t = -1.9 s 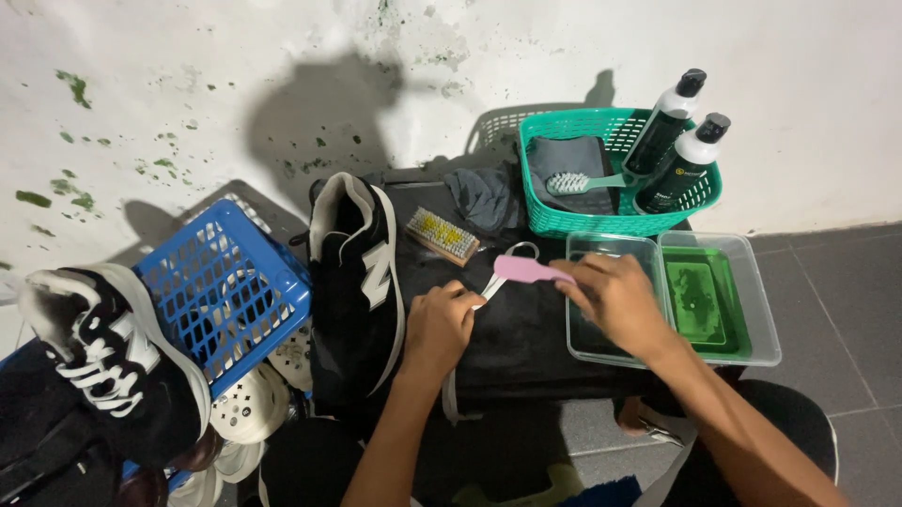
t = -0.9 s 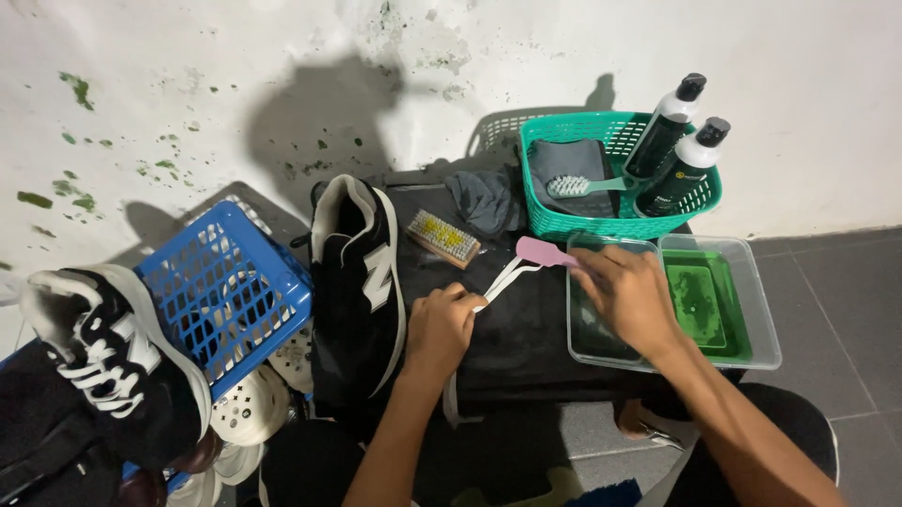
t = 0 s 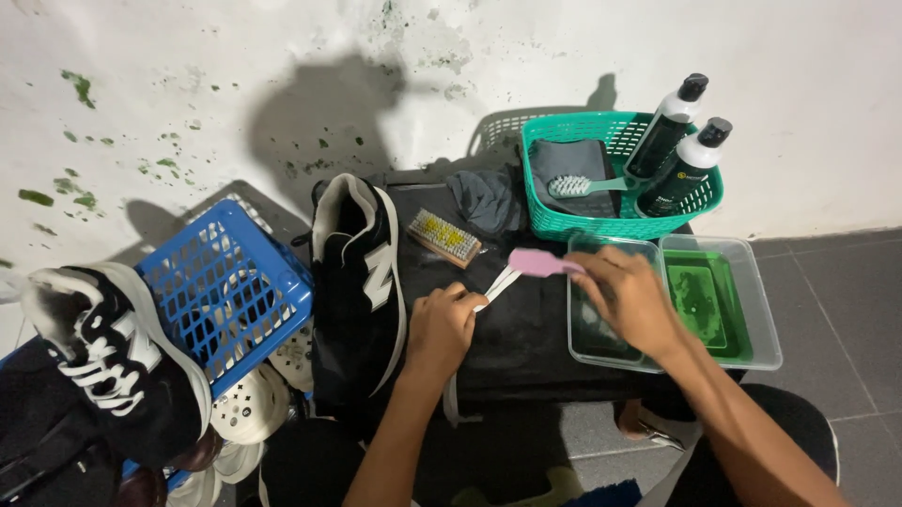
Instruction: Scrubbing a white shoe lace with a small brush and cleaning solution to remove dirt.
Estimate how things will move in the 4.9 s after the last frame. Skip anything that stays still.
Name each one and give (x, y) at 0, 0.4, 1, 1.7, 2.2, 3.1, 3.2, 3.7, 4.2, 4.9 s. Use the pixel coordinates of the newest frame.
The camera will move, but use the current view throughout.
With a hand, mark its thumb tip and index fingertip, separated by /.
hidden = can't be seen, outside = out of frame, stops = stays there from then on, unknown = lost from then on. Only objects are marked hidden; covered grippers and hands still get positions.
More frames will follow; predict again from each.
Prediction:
small pink brush: (548, 265) (551, 259) (556, 258) (550, 265) (542, 269) (535, 280) (534, 281) (549, 265) (548, 265) (543, 270)
right hand: (570, 277)/(566, 268) (579, 273)/(573, 259) (576, 271)/(574, 260) (571, 276)/(570, 268) (566, 282)/(559, 271) (555, 291)/(553, 279) (550, 294)/(563, 295) (569, 278)/(569, 265) (570, 279)/(572, 271) (561, 284)/(575, 285)

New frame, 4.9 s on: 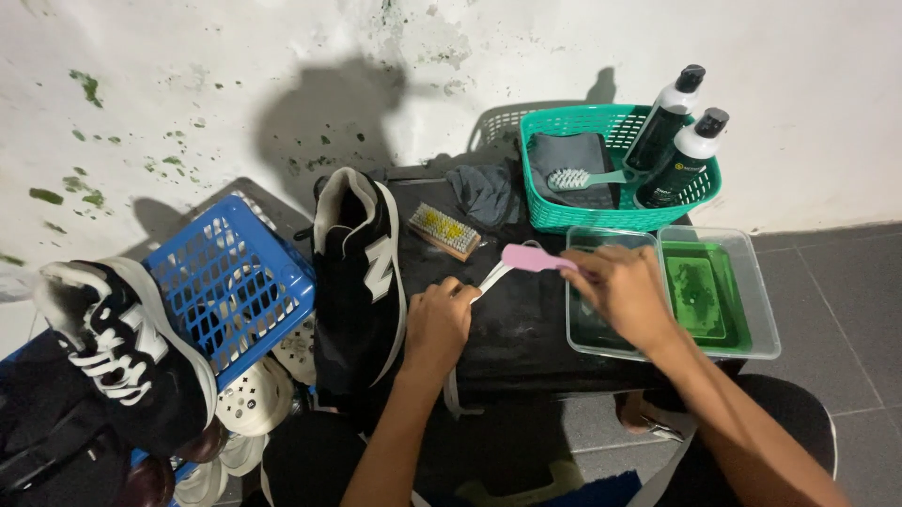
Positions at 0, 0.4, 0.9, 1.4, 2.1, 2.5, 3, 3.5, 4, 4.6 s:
right hand: (559, 273)/(574, 275) (560, 275)/(573, 278) (566, 269)/(574, 269) (562, 277)/(561, 269) (564, 269)/(566, 260) (574, 263)/(574, 261) (567, 269)/(568, 261) (568, 269)/(565, 257) (554, 282)/(548, 269) (554, 276)/(561, 273)

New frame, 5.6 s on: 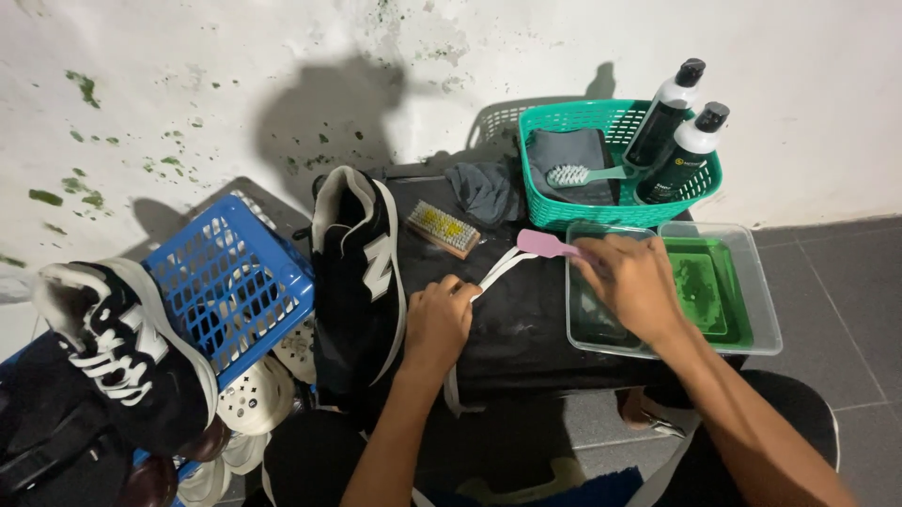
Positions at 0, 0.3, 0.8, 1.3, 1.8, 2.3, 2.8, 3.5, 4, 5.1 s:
small pink brush: (555, 246) (543, 257) (543, 260) (544, 261) (525, 274) (522, 280) (534, 263) (524, 279) (532, 271) (526, 292)
white shoelace: (489, 279) (489, 279) (489, 279) (491, 283) (489, 288) (487, 292) (491, 282) (486, 292) (487, 290) (485, 309)
left hand: (465, 307)/(478, 298) (465, 308)/(478, 298) (468, 308)/(479, 295) (476, 307)/(479, 297) (476, 307)/(480, 303) (476, 308)/(480, 302) (476, 311)/(480, 302) (476, 310)/(480, 302) (477, 314)/(480, 305) (479, 322)/(483, 308)
right hand: (575, 262)/(576, 249) (563, 269)/(562, 259) (564, 272)/(562, 261) (560, 272)/(562, 263) (548, 288)/(543, 274) (541, 285)/(540, 280) (554, 273)/(553, 266) (539, 289)/(543, 287) (550, 279)/(550, 270) (542, 292)/(541, 287)

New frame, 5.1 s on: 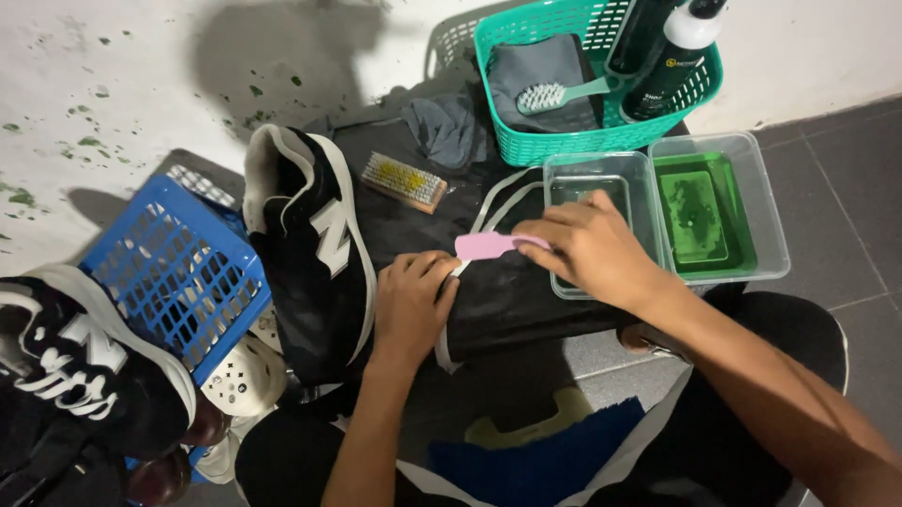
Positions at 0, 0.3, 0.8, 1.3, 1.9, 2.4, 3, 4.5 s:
small pink brush: (500, 245) (507, 234) (504, 238) (520, 215) (500, 234) stops
right hand: (518, 244)/(517, 237) (528, 238)/(520, 229) (525, 242)/(527, 236) (541, 216)/(536, 208) (522, 239)/(520, 232) (524, 238)/(517, 232) (532, 252)/(523, 230) (522, 244)/(513, 232)

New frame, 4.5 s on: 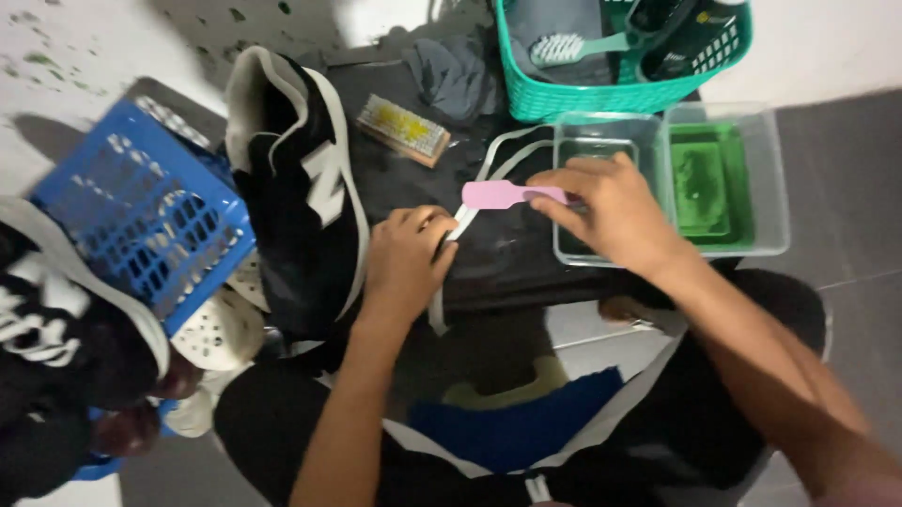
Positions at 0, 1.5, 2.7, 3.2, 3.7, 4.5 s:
small pink brush: (512, 194) (503, 195) (485, 173) (485, 168) (494, 165) (498, 173)
white shoelace: (461, 221) (460, 215) (443, 194) stops
left hand: (454, 249)/(454, 233) (451, 238)/(453, 225) (436, 205)/(436, 193) (430, 199)/(435, 187) (440, 210)/(435, 197) (442, 219)/(436, 216)
right hand: (533, 203)/(524, 190) (532, 198)/(536, 192) (518, 175)/(509, 165) (523, 177)/(510, 150) (520, 167)/(527, 162) (520, 178)/(533, 179)

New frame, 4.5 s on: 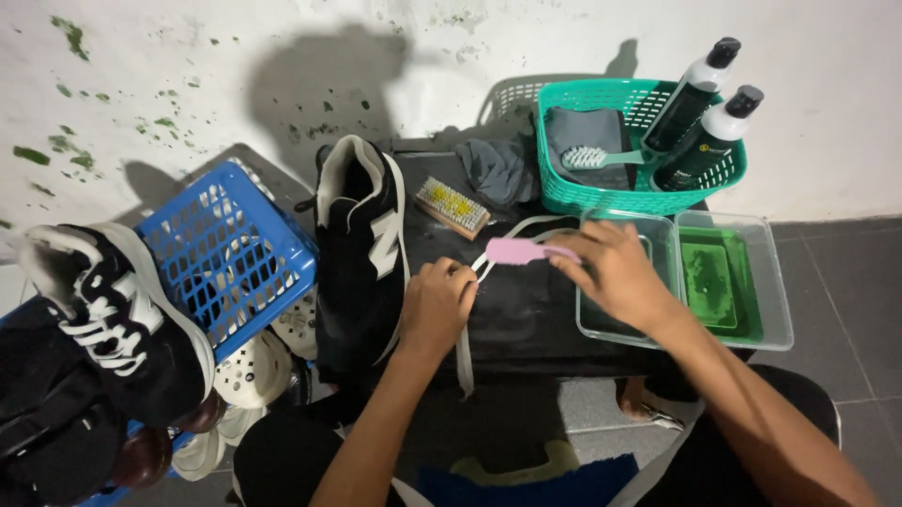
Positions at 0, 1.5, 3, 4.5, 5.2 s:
left hand: (475, 286)/(470, 283) (472, 286)/(472, 278) (481, 296)/(481, 288) (479, 304)/(476, 301) (492, 302)/(476, 295)

